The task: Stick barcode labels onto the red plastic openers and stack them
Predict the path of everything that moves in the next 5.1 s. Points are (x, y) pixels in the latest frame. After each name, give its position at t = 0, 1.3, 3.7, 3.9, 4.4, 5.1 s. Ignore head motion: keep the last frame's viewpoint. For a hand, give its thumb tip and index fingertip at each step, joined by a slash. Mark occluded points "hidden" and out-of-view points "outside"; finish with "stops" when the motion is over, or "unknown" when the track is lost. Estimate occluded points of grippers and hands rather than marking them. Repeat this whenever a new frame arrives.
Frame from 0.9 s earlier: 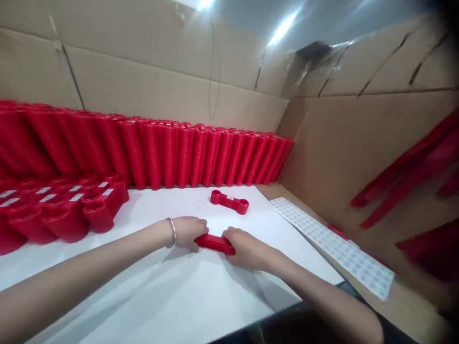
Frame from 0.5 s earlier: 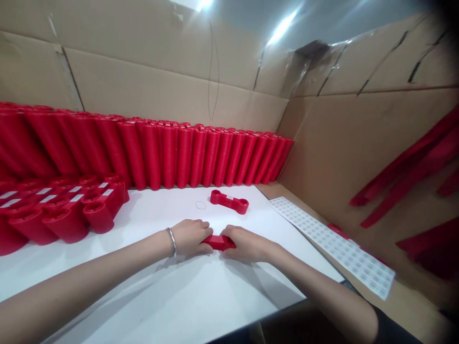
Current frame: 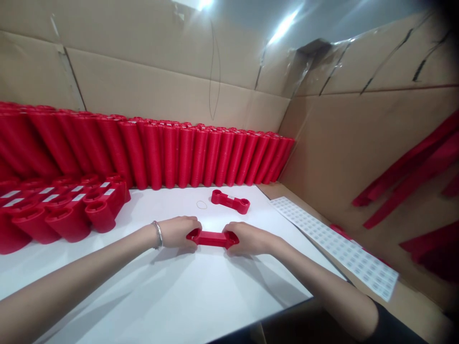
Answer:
stack of red plastic openers: (212, 239) (231, 249) (238, 204) (212, 198) (216, 213) (215, 216)
barcode label sheet: hidden hidden (147, 251) (147, 237) (147, 270) (149, 269)
left hand: (194, 246)/(195, 240) (205, 245)/(212, 243) (167, 265)/(170, 259) (185, 239)/(176, 243) (199, 242)/(201, 230) (203, 236)/(201, 233)
right hand: (230, 253)/(230, 244) (248, 270)/(240, 260) (236, 225)/(225, 220) (217, 213)/(208, 208) (218, 227)/(208, 224) (219, 233)/(207, 229)

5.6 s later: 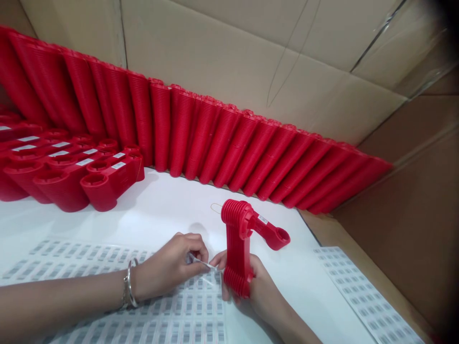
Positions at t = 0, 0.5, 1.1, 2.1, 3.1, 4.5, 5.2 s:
stack of red plastic openers: (237, 248) (245, 249) (244, 251) (240, 255) (254, 251) (237, 256) (234, 267)
barcode label sheet: (122, 294) (121, 297) (123, 294) (124, 294) (133, 291) (135, 284) (134, 285)
left hand: (212, 267)/(208, 270) (214, 273)/(206, 267) (210, 264)/(204, 265) (208, 265)/(205, 253) (205, 300)/(209, 287) (210, 287)/(221, 286) (214, 287)/(217, 286)
right hand: (229, 277)/(218, 269) (228, 270)/(224, 267) (226, 273)/(222, 270) (231, 284)/(217, 270) (255, 286)/(236, 274) (254, 291)/(236, 283) (247, 296)/(239, 294)

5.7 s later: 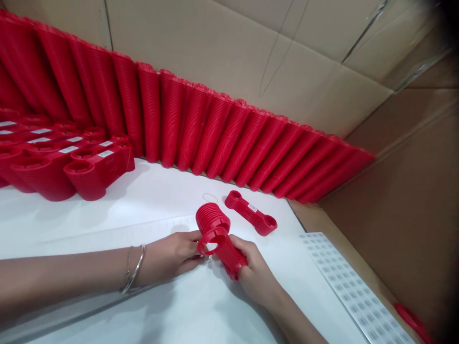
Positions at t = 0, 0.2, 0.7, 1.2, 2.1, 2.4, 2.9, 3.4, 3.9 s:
stack of red plastic openers: (222, 243) (223, 243) (225, 245) (219, 243) (205, 256) (211, 246) (215, 244) (214, 244) (197, 241)
barcode label sheet: (122, 268) (122, 268) (122, 266) (122, 266) (111, 270) (107, 271) (109, 273) (109, 270) (116, 291)
right hand: (235, 267)/(227, 262) (235, 265)/(228, 262) (233, 268)/(226, 267) (232, 266)/(228, 265) (210, 283)/(205, 282) (217, 272)/(204, 268) (221, 272)/(204, 261) (220, 270)/(204, 261) (206, 274)/(199, 269)

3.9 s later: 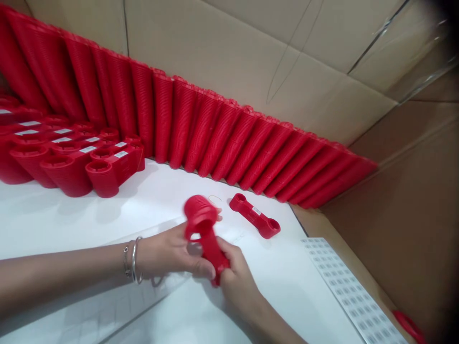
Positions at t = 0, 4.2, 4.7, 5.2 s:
stack of red plastic openers: (208, 240) (171, 220) (171, 220) (173, 207)
left hand: (214, 271)/(221, 221) (190, 209)/(187, 211) (190, 208)/(187, 210) (188, 190)/(185, 199)

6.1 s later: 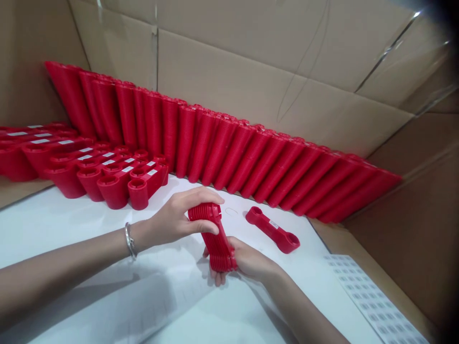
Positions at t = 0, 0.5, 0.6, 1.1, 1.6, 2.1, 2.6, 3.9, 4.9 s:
stack of red plastic openers: (214, 239) (238, 220) (253, 215) (234, 302) (225, 322) (225, 320) (224, 319) (227, 316) (194, 339)
barcode label sheet: (154, 291) (154, 291) (154, 291) (188, 272) (191, 260) (195, 260) (194, 258) (190, 254) (197, 254)
left hand: (219, 229)/(224, 207) (216, 225)/(228, 204) (221, 241)/(229, 228) (213, 289)/(210, 292) (211, 276)/(220, 276) (218, 271)/(211, 274) (215, 269)/(217, 272) (194, 271)/(199, 275) (187, 277)/(191, 277)
right hand: (211, 259)/(205, 260) (241, 244)/(231, 246) (250, 238)/(240, 239) (257, 289)/(239, 281) (263, 307)/(244, 308) (259, 306)/(233, 299) (260, 304)/(237, 303) (255, 302)/(230, 288) (234, 323)/(208, 320)

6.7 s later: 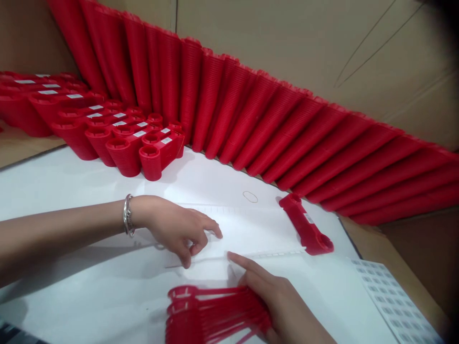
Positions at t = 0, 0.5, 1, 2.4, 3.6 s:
stack of red plastic openers: (217, 313) (189, 321) (190, 319) (178, 317) (174, 310)
barcode label sheet: (222, 234) (224, 232) (219, 226) (223, 223) (223, 227)
left hand: (189, 266)/(186, 261) (184, 259)/(187, 260) (185, 258)/(193, 253) (178, 245)/(174, 259) (178, 251)/(182, 252)
right hand: (253, 311)/(227, 297) (238, 313)/(214, 308) (237, 312)/(213, 305) (225, 309)/(205, 307) (219, 298)/(201, 297)

